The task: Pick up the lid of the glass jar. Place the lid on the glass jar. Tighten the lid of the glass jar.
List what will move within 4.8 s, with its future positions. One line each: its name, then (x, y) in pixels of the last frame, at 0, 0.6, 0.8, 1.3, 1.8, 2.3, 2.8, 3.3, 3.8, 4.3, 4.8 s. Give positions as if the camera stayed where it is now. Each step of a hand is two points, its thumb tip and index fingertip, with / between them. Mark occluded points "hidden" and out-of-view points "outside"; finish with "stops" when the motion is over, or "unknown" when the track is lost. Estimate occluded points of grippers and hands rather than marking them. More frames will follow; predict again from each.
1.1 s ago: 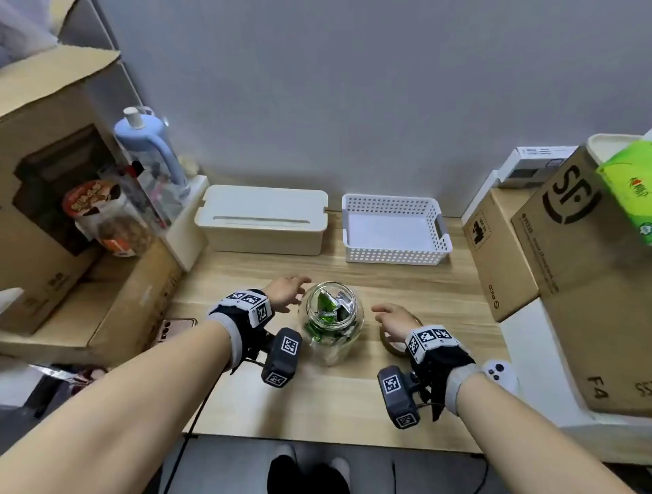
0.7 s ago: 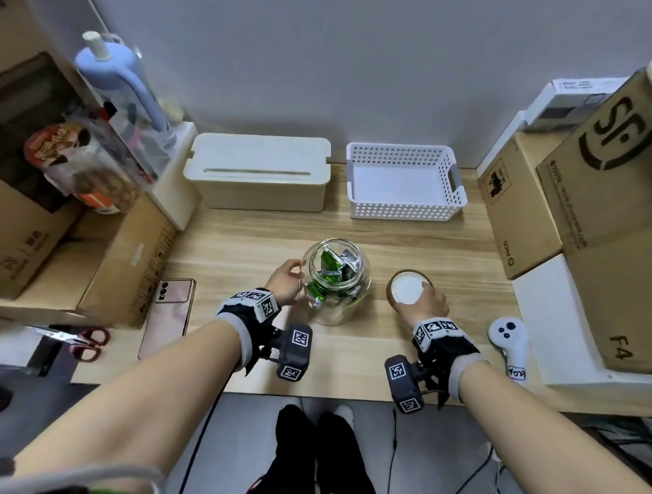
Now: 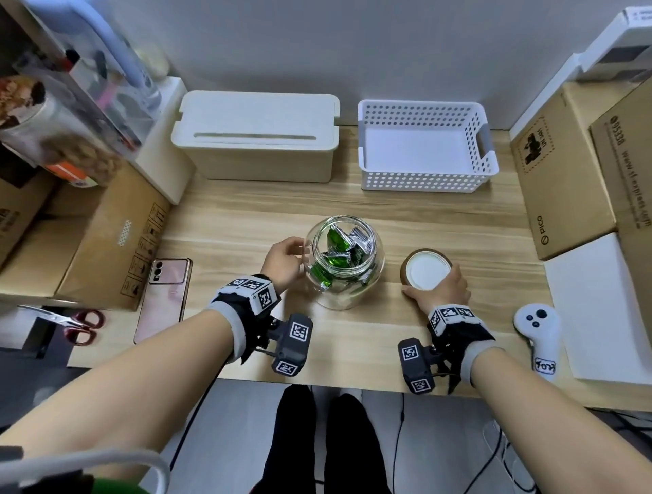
round wooden jar lid with white underside: (426, 271) (428, 246) (420, 208) (349, 177) (354, 236) (355, 250) (365, 241) (362, 241) (335, 240) (333, 237) (336, 243)
left hand: (295, 264)/(311, 245) (295, 203)/(312, 204) (315, 163)/(333, 169) (352, 125)/(378, 146) (368, 266)/(379, 200) (366, 282)/(387, 217) (393, 262)/(401, 207) (393, 264)/(397, 197) (335, 301)/(327, 218) (338, 296)/(325, 218) (340, 296)/(327, 218)
right hand: (404, 287)/(459, 265) (407, 259)/(458, 222) (402, 228)/(456, 173) (343, 218)/(394, 148) (415, 199)/(417, 192) (377, 236)/(374, 222) (389, 216)/(374, 223) (380, 205)/(365, 217) (341, 275)/(327, 196) (315, 260)/(339, 201) (337, 281)/(328, 201)

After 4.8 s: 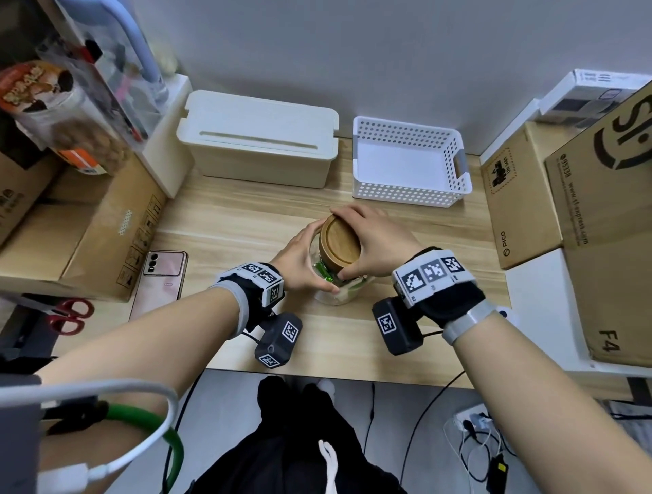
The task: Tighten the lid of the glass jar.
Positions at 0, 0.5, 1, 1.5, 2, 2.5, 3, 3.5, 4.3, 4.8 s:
round wooden jar lid with white underside: (343, 242) (344, 241) (344, 239) (343, 233) (343, 236) (345, 231) (345, 229) (357, 220) stops
left hand: (340, 291)/(327, 221) (340, 287)/(328, 220) (338, 286)/(330, 218) (339, 286)/(334, 217) (334, 286)/(333, 214) (337, 280)/(335, 211) (337, 280)/(336, 213) (327, 276)/(316, 224) (307, 242)/(330, 223) (307, 241)/(321, 224)
right hand: (341, 277)/(334, 205) (351, 277)/(335, 206) (343, 280)/(337, 205) (319, 264)/(343, 203) (334, 274)/(338, 205) (328, 263)/(340, 205) (322, 253)/(347, 200) (386, 211)/(388, 212) (389, 211)/(370, 226) (390, 228)/(371, 238)

